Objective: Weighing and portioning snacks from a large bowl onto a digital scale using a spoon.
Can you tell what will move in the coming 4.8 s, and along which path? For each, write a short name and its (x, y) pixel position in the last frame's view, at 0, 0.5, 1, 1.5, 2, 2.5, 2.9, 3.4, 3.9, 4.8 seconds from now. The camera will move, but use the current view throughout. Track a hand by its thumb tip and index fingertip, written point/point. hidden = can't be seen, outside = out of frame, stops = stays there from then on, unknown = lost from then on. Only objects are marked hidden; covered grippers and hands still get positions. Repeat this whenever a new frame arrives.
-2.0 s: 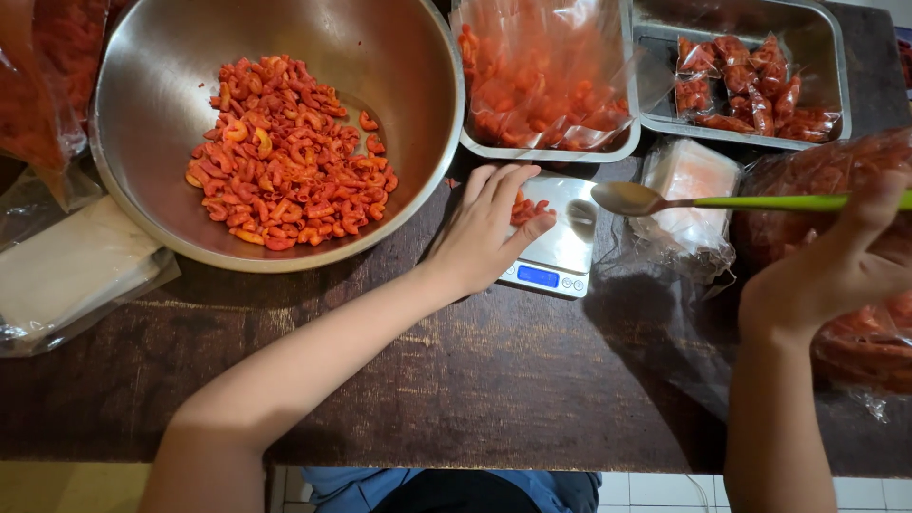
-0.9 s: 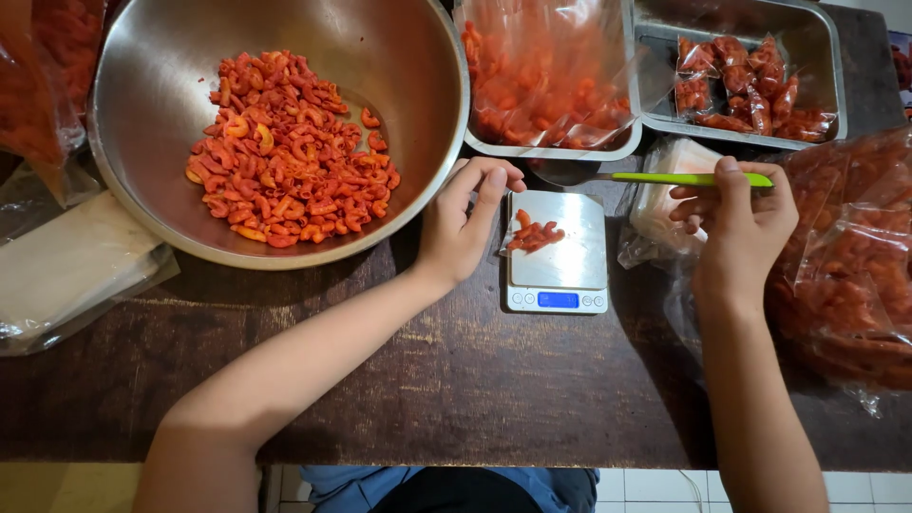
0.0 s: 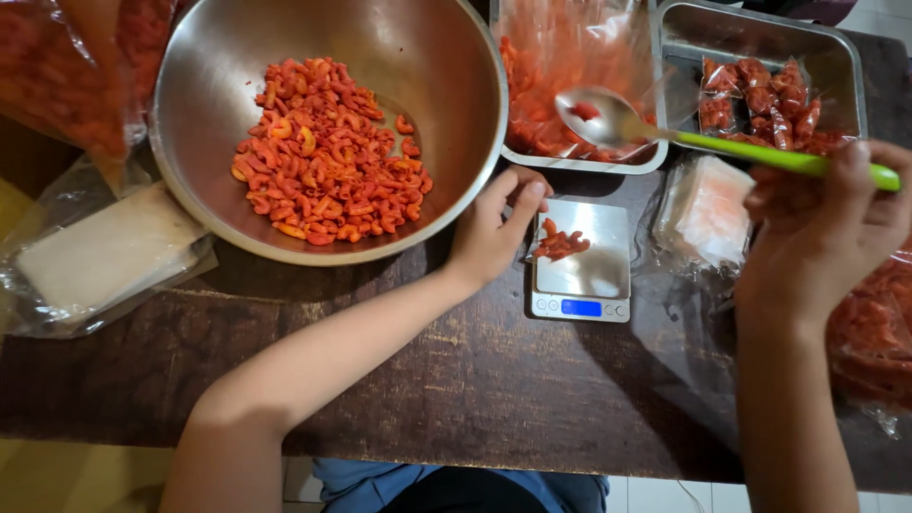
metal spoon with green handle: (705, 143) (488, 123) (436, 138) (375, 174) stops
small clear plastic snack bag: (561, 242) (561, 242) (561, 242) (556, 240) (586, 233) (580, 258) (708, 145) (636, 119) hidden hidden
left hand: (536, 185)/(547, 195) (538, 187)/(547, 205) (547, 195)/(552, 206) (552, 192)/(553, 209) (581, 232)/(580, 197) (582, 248)/(572, 247) (573, 221)/(576, 209) (572, 213)/(568, 221) (577, 214)/(571, 225) (697, 285)/(721, 261)
right hand: (855, 148)/(845, 159) (532, 131)/(539, 117) (552, 141)/(547, 117) (599, 242)/(632, 260) (631, 229)/(628, 219) (581, 254)/(584, 243) (761, 147)/(758, 149) (672, 106)/(679, 97) (664, 142)/(689, 97) (773, 263)/(789, 266)

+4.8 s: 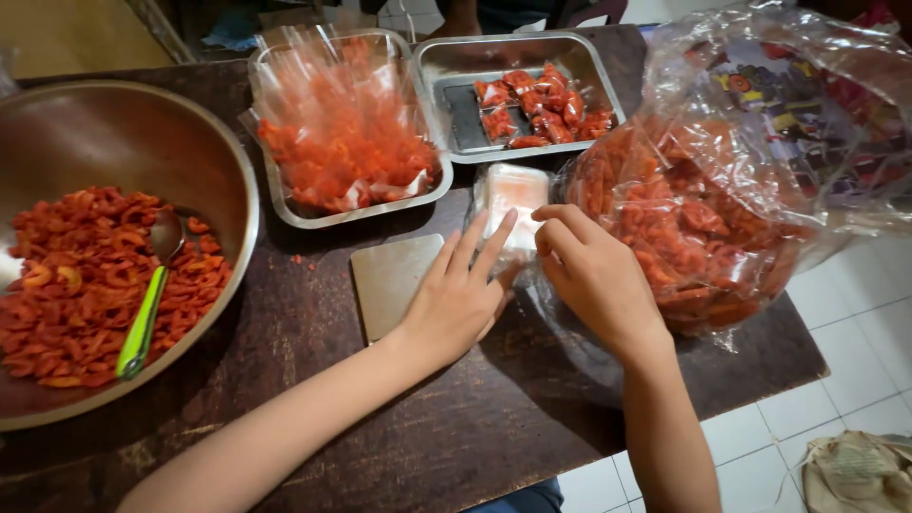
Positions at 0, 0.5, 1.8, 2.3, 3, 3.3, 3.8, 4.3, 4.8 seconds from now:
small clear plastic snack bag: hidden hidden (425, 318) (372, 331) (379, 323) (379, 330) (381, 320) (380, 306) (376, 306)
left hand: (510, 286)/(517, 258) (512, 239)/(516, 221) (445, 320)/(439, 289) (368, 318)/(362, 316) (361, 317)/(379, 309) (369, 315)/(372, 317) (376, 314)/(373, 310) (330, 291)/(375, 292) (327, 280)/(374, 288)
right hand: (545, 249)/(550, 250) (550, 248)/(547, 261) (442, 308)/(435, 302) (386, 319)/(397, 319) (399, 318)/(399, 315) (393, 327)/(398, 317) (388, 317)/(393, 307) (399, 293)/(407, 302) (392, 311)/(395, 313)

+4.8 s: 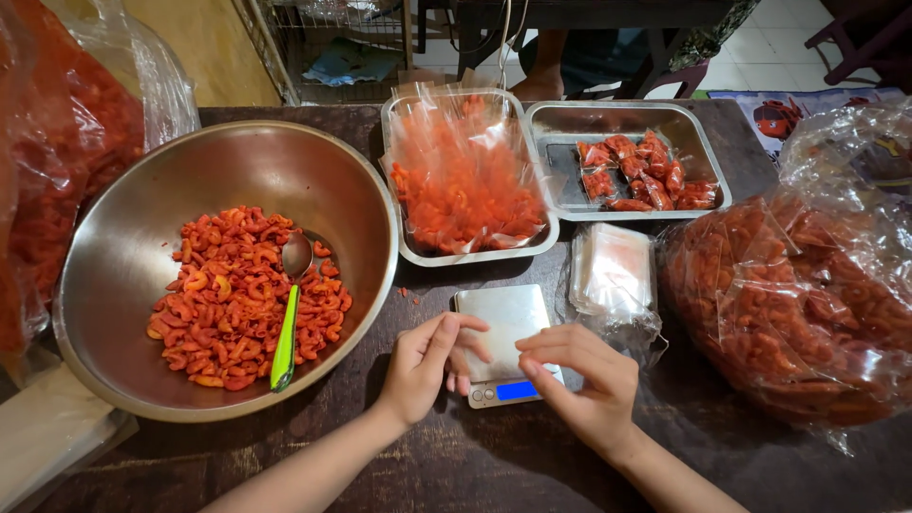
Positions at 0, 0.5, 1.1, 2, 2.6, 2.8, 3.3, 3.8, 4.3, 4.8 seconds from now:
metal spoon with green handle: (291, 305) (291, 305) (291, 305) (291, 305) (292, 305) (301, 304) (376, 215) (345, 218) (387, 204) (508, 209)
small clear plastic snack bag: (499, 352) (501, 346) (503, 337) (487, 326) (486, 335) (486, 338) (485, 344) (475, 345) (479, 338) (472, 335)
left hand: (452, 319)/(487, 331) (481, 340)/(474, 297) (499, 361)/(479, 310) (471, 330)/(468, 326) (462, 331)/(454, 336) (467, 328)/(453, 341) (483, 334)/(476, 331) (473, 328)/(464, 327) (473, 332)/(462, 328) (458, 323)/(452, 328)
right hand: (524, 360)/(524, 363) (532, 341)/(531, 346) (539, 335)/(538, 345) (513, 339)/(512, 330) (256, 374)/(258, 374) (273, 355)/(255, 345) (308, 195)/(324, 175) (319, 175)/(326, 172) (398, 152)/(407, 163) (562, 146)/(553, 162)

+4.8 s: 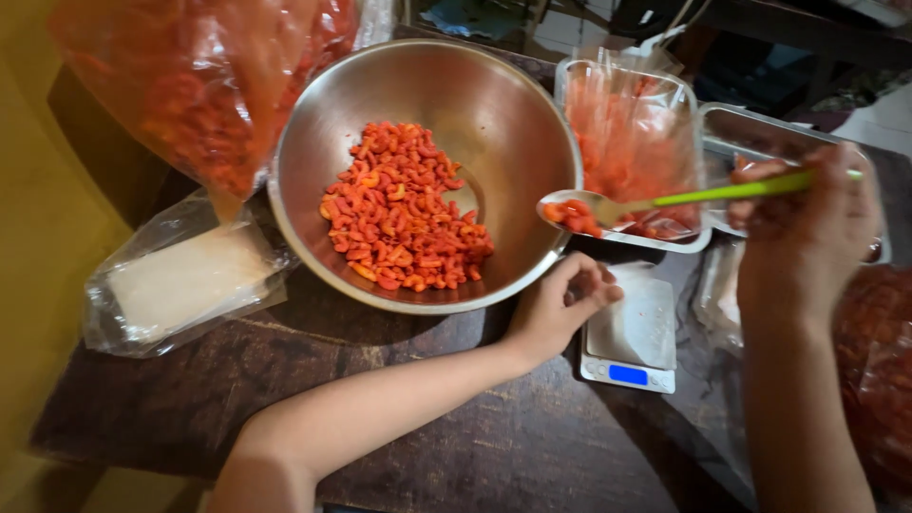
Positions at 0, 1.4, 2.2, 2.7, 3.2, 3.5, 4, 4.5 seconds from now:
metal spoon with green handle: (687, 198) (790, 252) (774, 256) (768, 260) (782, 263) (787, 262) (765, 264) (730, 272)
left hand: (619, 292)/(602, 295) (621, 312)/(619, 277) (630, 329)/(632, 304) (626, 329)/(629, 301) (625, 329)/(627, 301) (625, 327)/(627, 300) (626, 324)/(632, 301) (631, 301)/(642, 276)
right hand: (836, 147)/(806, 161) outside outside/(902, 202) outside/(869, 198) outside/(901, 203) outside (910, 194)/(873, 209) (864, 233)/(831, 226)

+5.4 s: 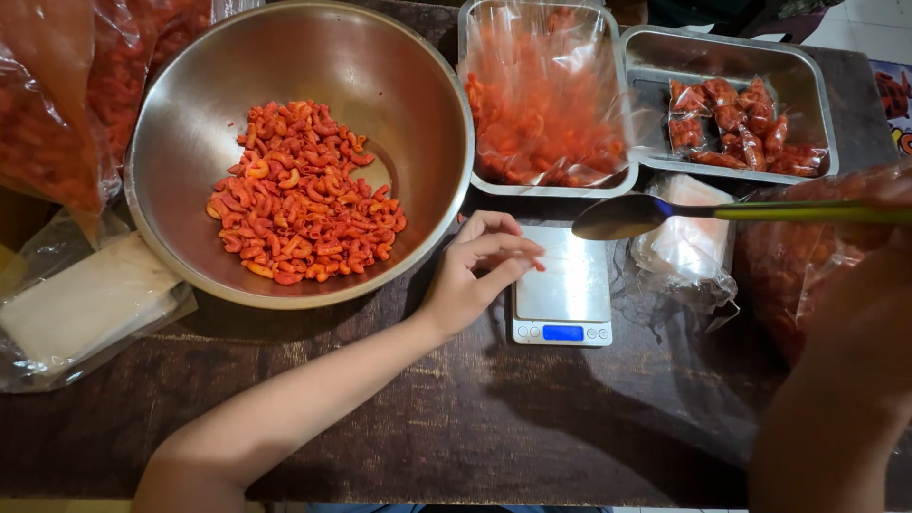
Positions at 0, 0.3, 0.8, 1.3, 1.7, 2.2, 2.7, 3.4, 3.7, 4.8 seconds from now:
metal spoon with green handle: (741, 211) (741, 212) (600, 219) (411, 114) (386, 169) (448, 143) (472, 148) (754, 248) (753, 271) (704, 265)
small clear plastic snack bag: (533, 262) (542, 264) (552, 272) (547, 270) (547, 270) (547, 270) (547, 270) (547, 270) (550, 270) (550, 263)
left hand: (527, 259)/(540, 252) (555, 294)/(551, 294) (533, 270)/(535, 220) (504, 247)/(517, 239) (507, 249)/(514, 253) (494, 251)/(518, 240) (501, 255)/(524, 235) (506, 250)/(525, 237) (511, 256)/(529, 239) (514, 260)/(528, 241)
right hand: outside/(876, 207) outside/(875, 195) (775, 153)/(744, 163) (450, 101)/(462, 96) (421, 115)/(429, 125) (527, 87)/(525, 102) (559, 91)/(554, 110) (894, 236)/(868, 242) outside/(885, 244) (833, 206)/(811, 235)

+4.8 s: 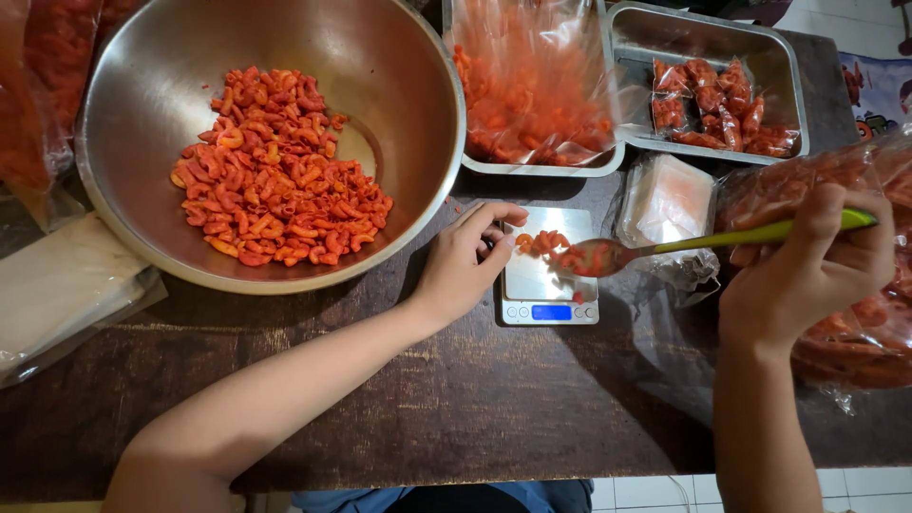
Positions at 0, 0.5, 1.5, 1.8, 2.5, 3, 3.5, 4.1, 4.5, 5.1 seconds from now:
metal spoon with green handle: (701, 242) (705, 214) (717, 258) (695, 262) (680, 261) (671, 256) (699, 245) (714, 242) (710, 242) (700, 243)
small clear plastic snack bag: (544, 242) (547, 230) (541, 219) stops
left hand: (511, 239)/(525, 220) (512, 241)/(524, 221) (548, 314)/(566, 295) (544, 310)/(571, 295) (549, 310)/(571, 303) (547, 303)/(571, 300) (556, 304)/(569, 284) (548, 289)/(551, 302) (541, 286)/(569, 299) (556, 294)/(563, 297)
right hand: (831, 181)/(806, 212) (834, 156)/(811, 180) (830, 193)/(800, 206) (792, 193)/(761, 209) (776, 187)/(747, 212) (765, 180)/(738, 210) (824, 171)/(787, 203) (856, 176)/(798, 211) (844, 169)/(781, 210) (825, 171)/(788, 200)

